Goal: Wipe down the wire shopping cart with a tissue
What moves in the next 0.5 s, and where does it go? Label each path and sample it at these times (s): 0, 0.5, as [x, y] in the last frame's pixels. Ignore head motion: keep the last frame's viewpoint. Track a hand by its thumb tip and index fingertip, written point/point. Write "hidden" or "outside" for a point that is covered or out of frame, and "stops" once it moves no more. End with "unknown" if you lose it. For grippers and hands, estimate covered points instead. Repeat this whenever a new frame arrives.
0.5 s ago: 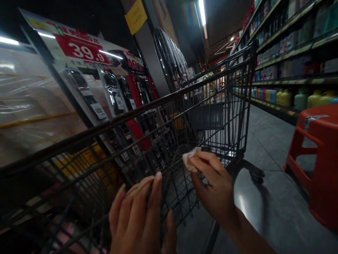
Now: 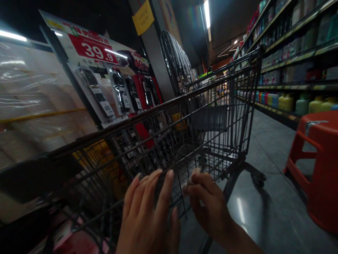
crumpled white tissue: [191, 181] [184, 181]
right hand: [192, 186]/[184, 193] [190, 189]/[173, 190]

